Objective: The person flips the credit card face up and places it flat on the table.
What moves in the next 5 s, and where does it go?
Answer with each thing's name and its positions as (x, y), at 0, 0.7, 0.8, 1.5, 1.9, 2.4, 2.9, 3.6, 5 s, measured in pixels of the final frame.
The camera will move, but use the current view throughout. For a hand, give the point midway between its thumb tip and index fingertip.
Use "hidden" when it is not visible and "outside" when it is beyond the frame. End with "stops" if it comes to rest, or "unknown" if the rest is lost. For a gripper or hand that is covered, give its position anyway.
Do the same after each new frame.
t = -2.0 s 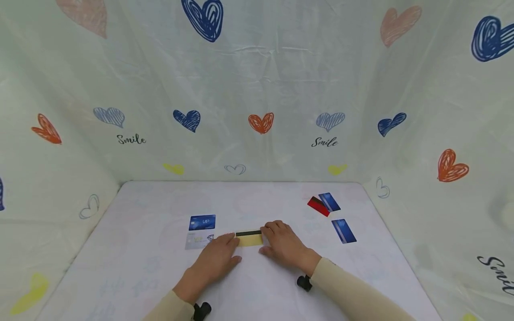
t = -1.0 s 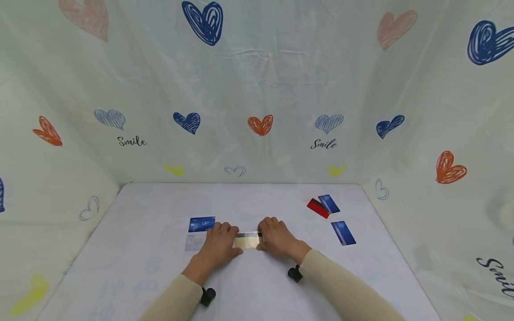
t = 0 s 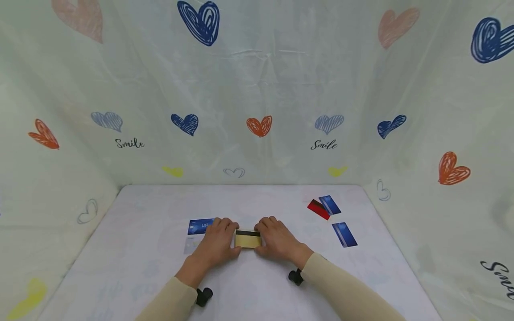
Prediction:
left hand: (237, 240) (242, 235) (242, 236) (246, 237) (240, 237) (238, 240) (236, 239) (233, 233) (242, 251)

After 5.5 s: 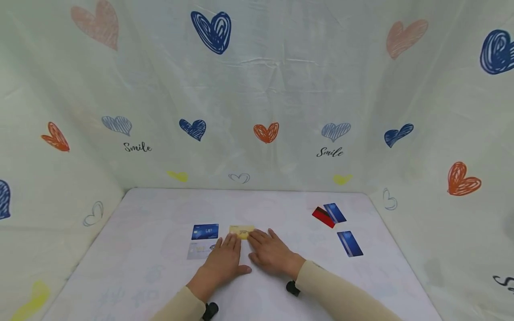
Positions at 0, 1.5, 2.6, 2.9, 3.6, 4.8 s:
red VIP card: (324, 217) (324, 217) (313, 216) (299, 222) (268, 245) (255, 254)
right hand: (246, 248) (254, 241) (303, 230) (290, 239) (259, 265) (259, 256)

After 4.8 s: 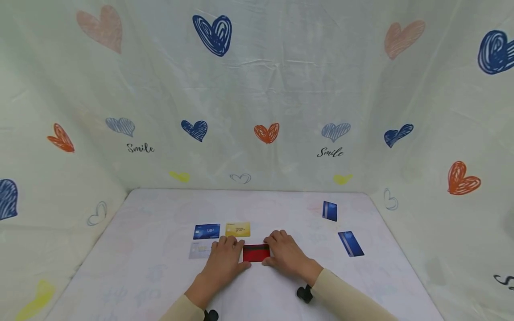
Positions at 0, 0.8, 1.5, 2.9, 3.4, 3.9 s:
left hand: (244, 258) (244, 258) (243, 257) (251, 252) (254, 253) (247, 251)

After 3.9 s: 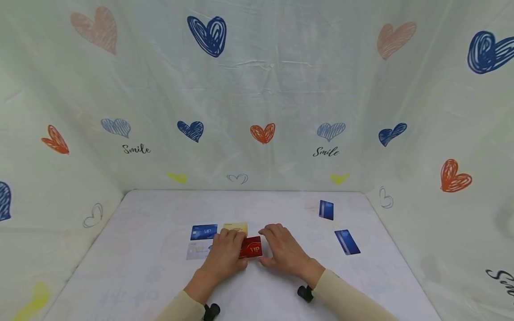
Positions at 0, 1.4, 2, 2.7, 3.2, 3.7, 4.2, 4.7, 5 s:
red VIP card: (250, 248) (248, 252) (248, 251) (239, 248) (234, 247) stops
left hand: (244, 251) (235, 256) (238, 259) (243, 271) (237, 270) stops
right hand: (255, 249) (253, 254) (253, 254) (245, 267) (239, 266) (242, 265) (282, 235) (312, 222) (313, 222)

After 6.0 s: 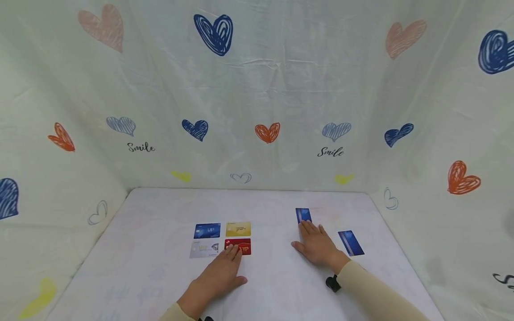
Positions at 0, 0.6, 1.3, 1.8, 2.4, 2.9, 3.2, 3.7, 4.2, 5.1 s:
blue VIP card: (304, 217) (283, 232) (277, 239) (277, 239) (276, 252) stops
right hand: (295, 236) (275, 257) (271, 259) (274, 243) (279, 272) (279, 252) stops

